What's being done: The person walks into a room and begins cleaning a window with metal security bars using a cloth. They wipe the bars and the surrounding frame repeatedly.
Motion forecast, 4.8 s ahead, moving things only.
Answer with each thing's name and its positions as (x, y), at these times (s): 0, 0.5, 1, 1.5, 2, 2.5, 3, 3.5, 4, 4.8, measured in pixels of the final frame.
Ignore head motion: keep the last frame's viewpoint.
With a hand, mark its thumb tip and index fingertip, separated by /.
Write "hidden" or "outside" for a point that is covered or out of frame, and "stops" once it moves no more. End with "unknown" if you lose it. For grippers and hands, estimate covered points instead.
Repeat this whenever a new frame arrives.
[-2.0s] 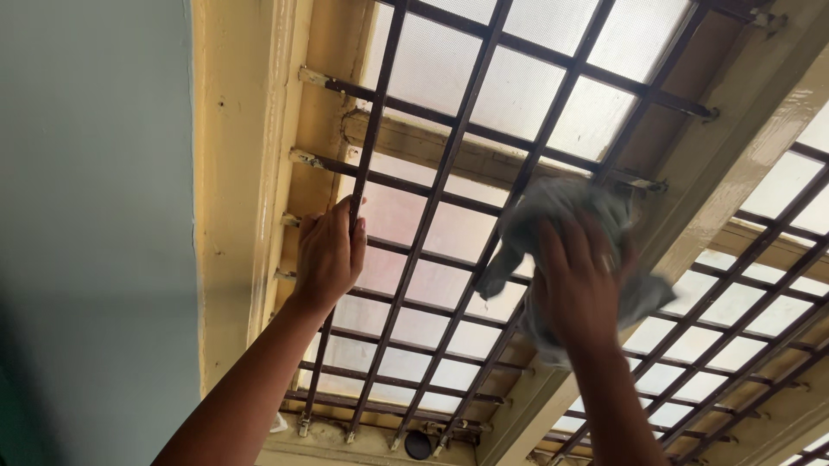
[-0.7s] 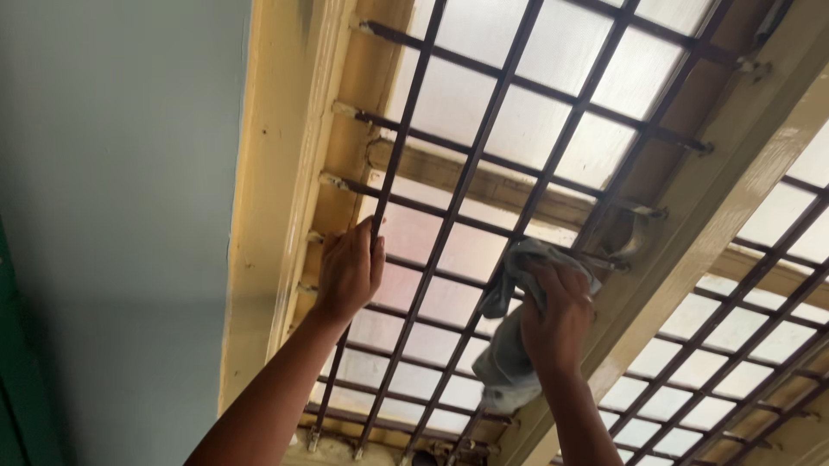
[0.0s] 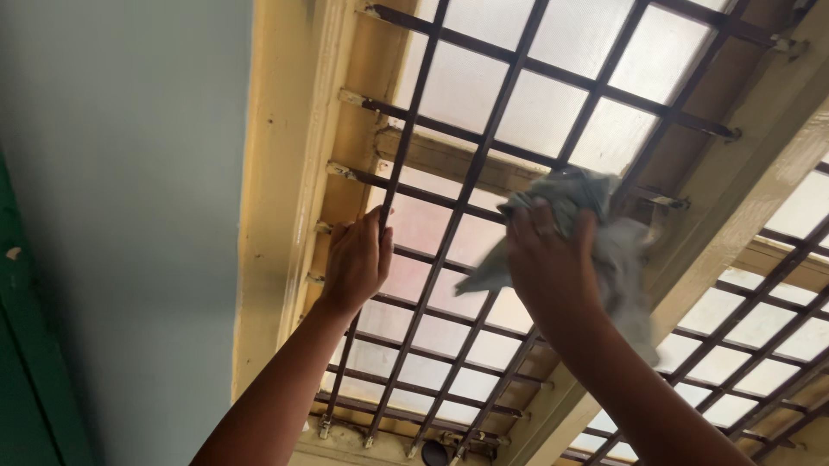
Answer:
grey-green cleaning cloth: (576, 246) (515, 239) (454, 226) (424, 181) (412, 198) (529, 214) (442, 266) (515, 296) (505, 249) (587, 262)
left hand: (389, 230)/(386, 208) (374, 237)/(372, 216) (359, 240)/(354, 217) (371, 233)/(365, 214) (375, 244)/(373, 238) (378, 241)/(372, 220) (372, 244)/(363, 220) (377, 239)/(370, 216) (371, 236)/(362, 212) (417, 262)/(420, 241)
right hand: (520, 257)/(514, 223) (495, 246)/(472, 208) (413, 248)/(405, 211) (393, 205)/(372, 161) (372, 228)/(362, 199) (521, 217)/(513, 180) (407, 280)/(408, 249) (510, 302)/(516, 262) (472, 256)/(481, 225) (570, 274)/(585, 236)

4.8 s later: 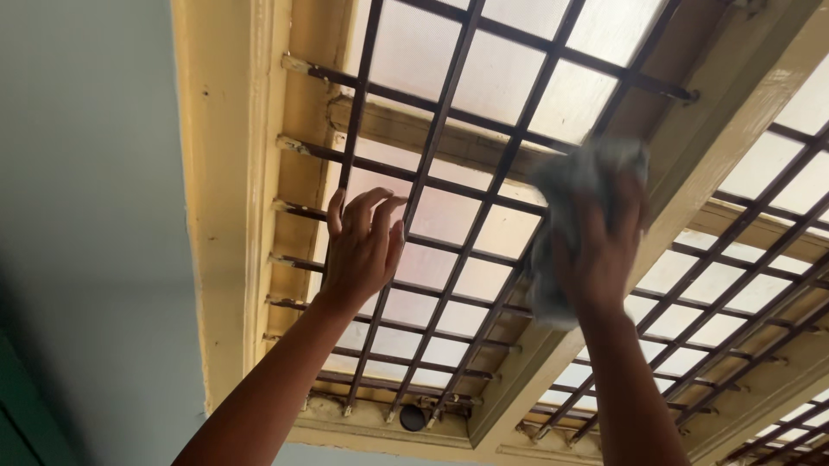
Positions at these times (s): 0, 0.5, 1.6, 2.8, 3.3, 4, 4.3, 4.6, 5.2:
grey-green cleaning cloth: (580, 214) (568, 257) (509, 263) (498, 291) (498, 287) (516, 288) (510, 283) (497, 296) (480, 336)
left hand: (397, 225)/(399, 202) (406, 228)/(418, 216) (414, 272)/(407, 250) (427, 219)/(434, 213) (442, 214)/(446, 204) (462, 215)/(459, 207) (455, 233)/(454, 219) (450, 240)/(447, 232) (444, 263)/(441, 256)
right hand: (562, 228)/(577, 185) (532, 252)/(544, 238) (484, 264)/(485, 251) (444, 279)/(449, 242) (450, 279)/(449, 250) (491, 304)/(472, 268) (473, 277)/(465, 255) (465, 285)/(463, 251) (462, 324)/(451, 300)

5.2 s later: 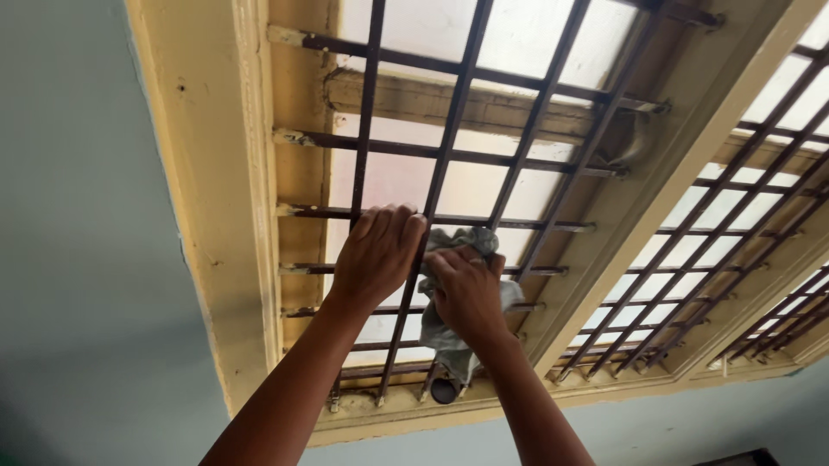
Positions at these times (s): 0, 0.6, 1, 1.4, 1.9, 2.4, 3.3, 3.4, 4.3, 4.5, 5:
grey-green cleaning cloth: (464, 291) (493, 294) (492, 299) (500, 330) (562, 164) (501, 253) (627, 90) (600, 99) (564, 165) outside (581, 85)
left hand: (418, 227)/(415, 220) (402, 224)/(403, 223) (402, 224)/(402, 222) (403, 222)/(402, 223) (414, 226)/(400, 177) (399, 231)/(389, 182) (388, 209)/(372, 155) (388, 208)/(372, 153) (381, 193)/(364, 140) (381, 188)/(363, 132) (392, 155)/(367, 107)
right hand: (442, 282)/(426, 260) (478, 280)/(488, 241) (471, 290)/(484, 261) (512, 333)/(509, 300) (544, 154)/(577, 119) (460, 271)/(486, 259) (577, 107)/(615, 44) (543, 102)/(577, 48) (537, 182)/(612, 142) outside (550, 92)/(572, 38)

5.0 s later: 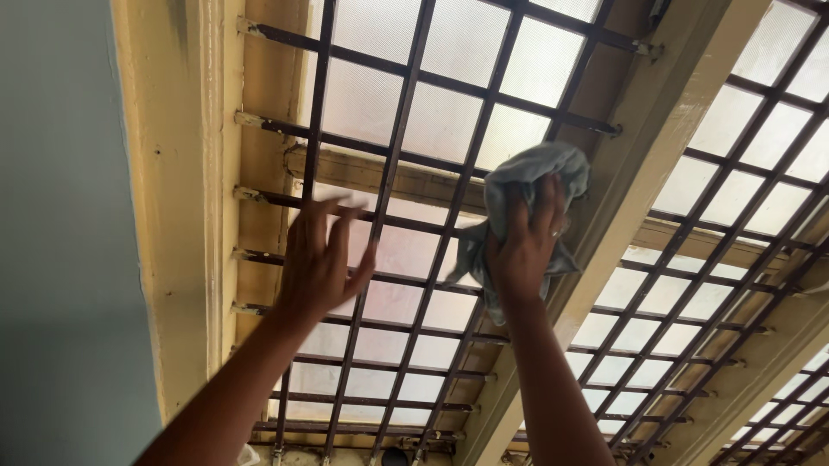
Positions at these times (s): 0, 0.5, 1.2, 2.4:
grey-green cleaning cloth: (522, 214) (490, 336) (532, 133) (513, 130)
left hand: (373, 242)/(358, 207) (410, 191)/(392, 158) (429, 188)/(408, 160) (437, 202)/(413, 168)
right hand: (502, 216)/(510, 182) (461, 348)/(465, 322) (497, 136)/(506, 75) (474, 126)/(473, 73)

